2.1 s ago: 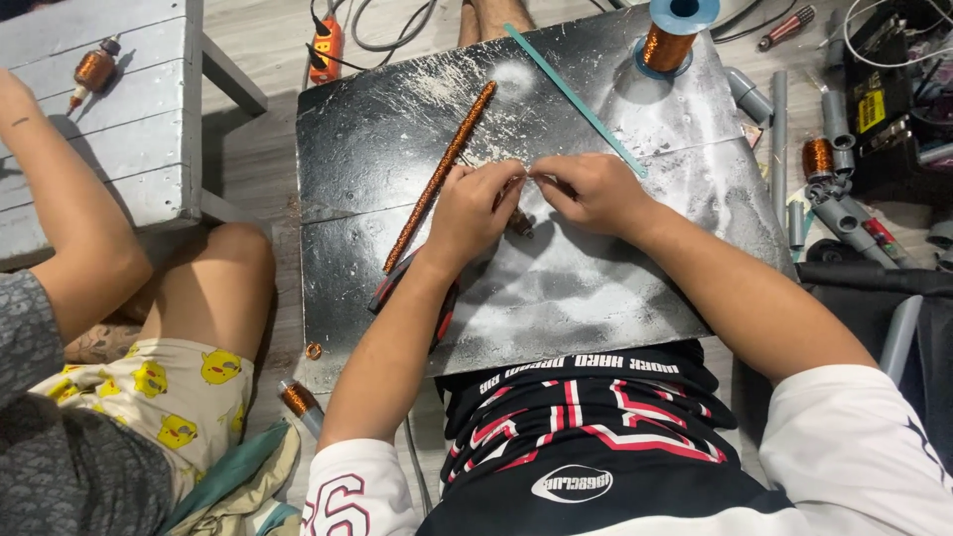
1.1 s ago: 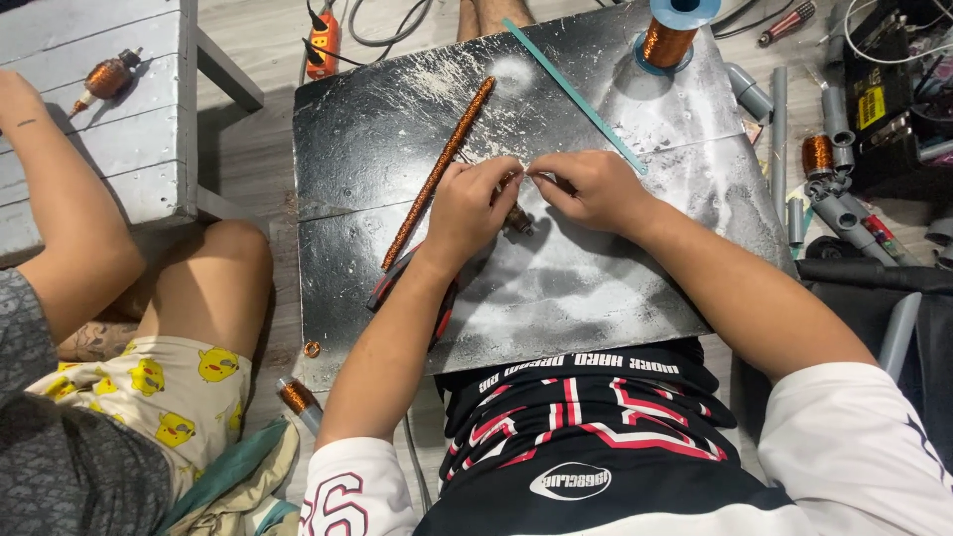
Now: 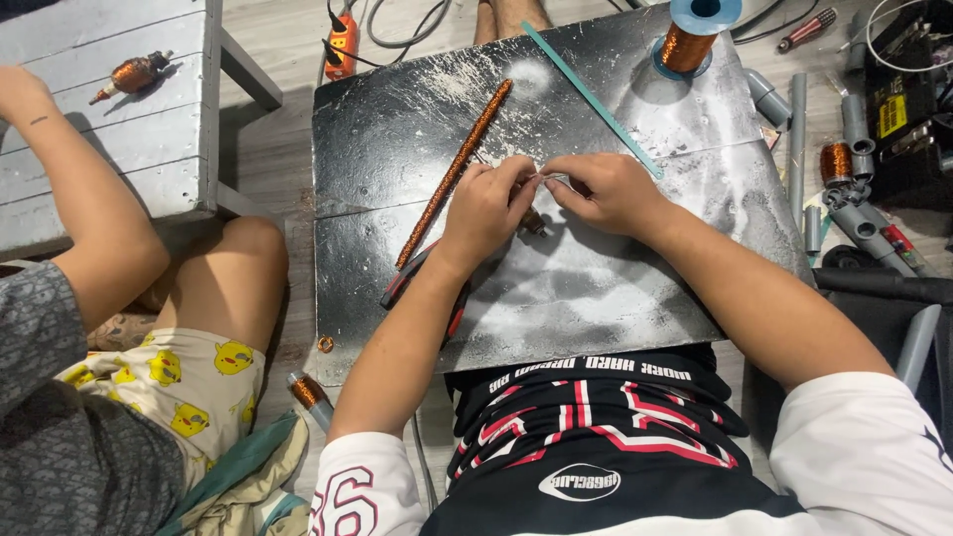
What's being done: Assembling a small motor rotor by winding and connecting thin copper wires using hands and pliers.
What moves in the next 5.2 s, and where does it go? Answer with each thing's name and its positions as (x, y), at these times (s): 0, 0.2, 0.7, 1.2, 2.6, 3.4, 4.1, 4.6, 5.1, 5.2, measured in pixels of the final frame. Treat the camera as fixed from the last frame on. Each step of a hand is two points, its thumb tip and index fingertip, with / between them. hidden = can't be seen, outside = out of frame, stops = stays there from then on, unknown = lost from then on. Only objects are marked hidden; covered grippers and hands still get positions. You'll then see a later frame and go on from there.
left hand: (537, 181)/(530, 173) (537, 184)/(534, 174) (537, 181)/(527, 176) (537, 189)/(526, 184) (520, 160)/(521, 158) (518, 158)/(523, 158) (520, 159)/(526, 159) (519, 157)/(526, 154) (541, 181)/(540, 174) (543, 179)/(542, 173)
right hand: (549, 182)/(543, 168) (548, 183)/(542, 169) (548, 184)/(540, 169) (550, 183)/(542, 171) (560, 158)/(554, 155) (561, 157)/(557, 156) (554, 169)/(549, 160) (551, 170)/(547, 163) stops

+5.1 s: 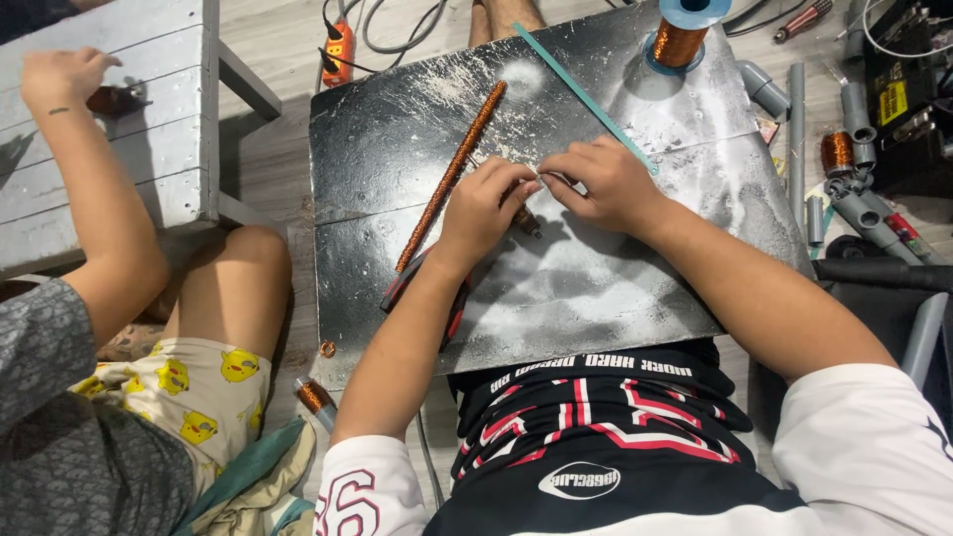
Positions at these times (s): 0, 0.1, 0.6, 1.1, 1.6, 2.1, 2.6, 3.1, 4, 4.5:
left hand: (535, 184)/(534, 176) (537, 182)/(536, 176) (532, 180)/(536, 175) (527, 178)/(535, 175) (531, 182)/(537, 172) (523, 173)/(531, 170) (525, 174)/(529, 174) (527, 177)/(532, 176) (531, 185)/(531, 176) (519, 168)/(521, 160)
right hand: (546, 177)/(539, 167) (545, 179)/(539, 171) (547, 178)/(544, 169) (545, 179)/(542, 169) (545, 169)/(544, 148) (539, 167)/(542, 162) (539, 166)/(539, 162) (537, 187)/(530, 175) (543, 183)/(542, 177) (541, 179)/(538, 176)

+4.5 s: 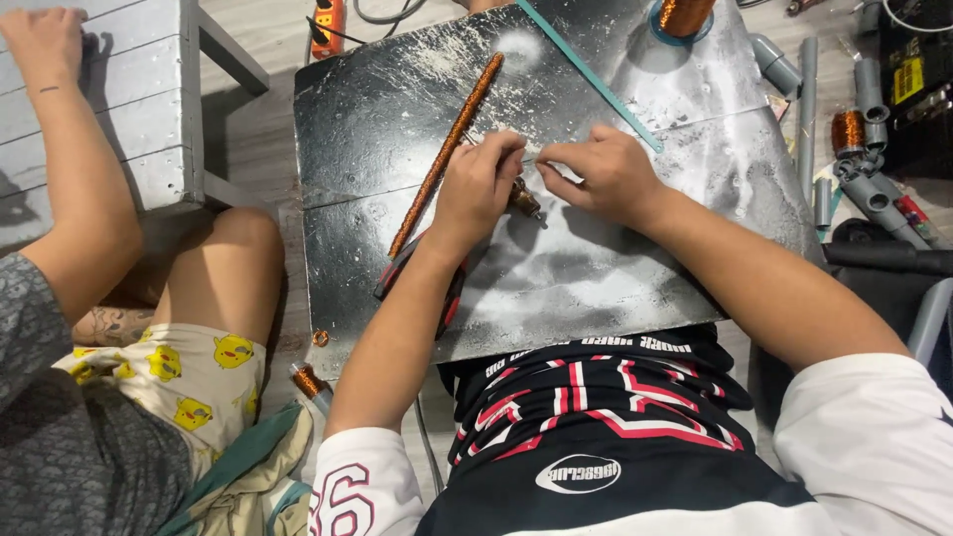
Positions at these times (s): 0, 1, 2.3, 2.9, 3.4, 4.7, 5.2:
left hand: (521, 151)/(524, 142) (529, 160)/(534, 139) (531, 164)/(535, 155) (530, 161)/(533, 154) (523, 155)/(526, 148) (534, 163)/(542, 155) (534, 169)/(536, 157)

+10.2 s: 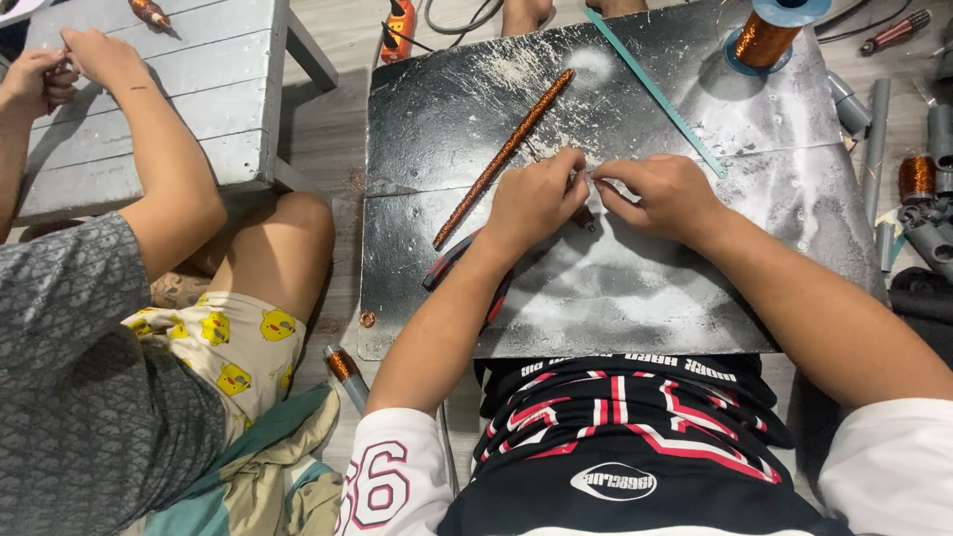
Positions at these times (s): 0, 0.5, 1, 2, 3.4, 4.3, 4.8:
left hand: (582, 177)/(576, 165) (588, 187)/(584, 179) (587, 188)/(588, 181) (591, 185)/(581, 178) (583, 188)/(584, 173) (587, 184)/(593, 170) (580, 176)/(579, 164)

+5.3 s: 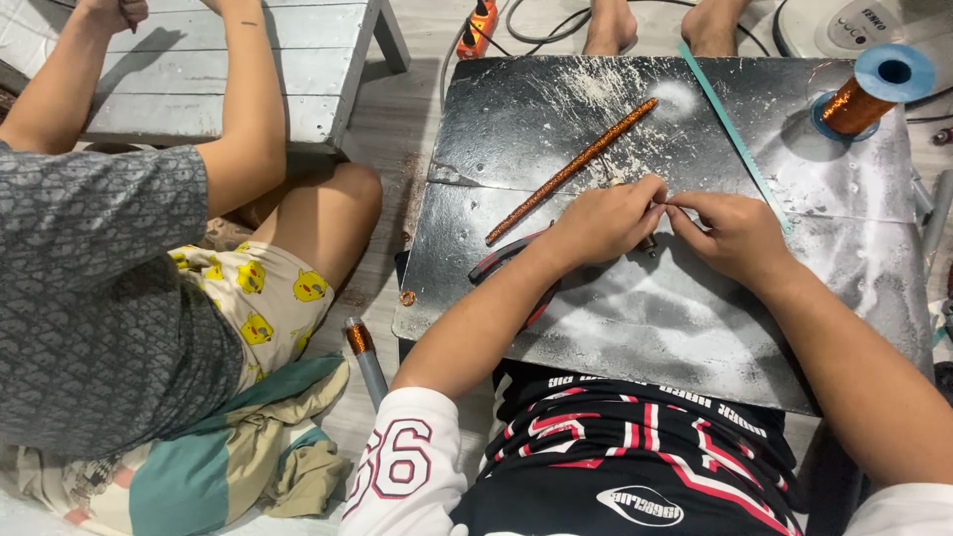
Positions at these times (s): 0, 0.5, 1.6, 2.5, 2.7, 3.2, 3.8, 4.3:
left hand: (658, 208)/(652, 195) (656, 208)/(648, 196) (651, 202)/(648, 192) (646, 195)/(649, 192) (646, 194)/(647, 191) (646, 202)/(648, 196) (649, 209)/(653, 200) (648, 213)/(651, 199)

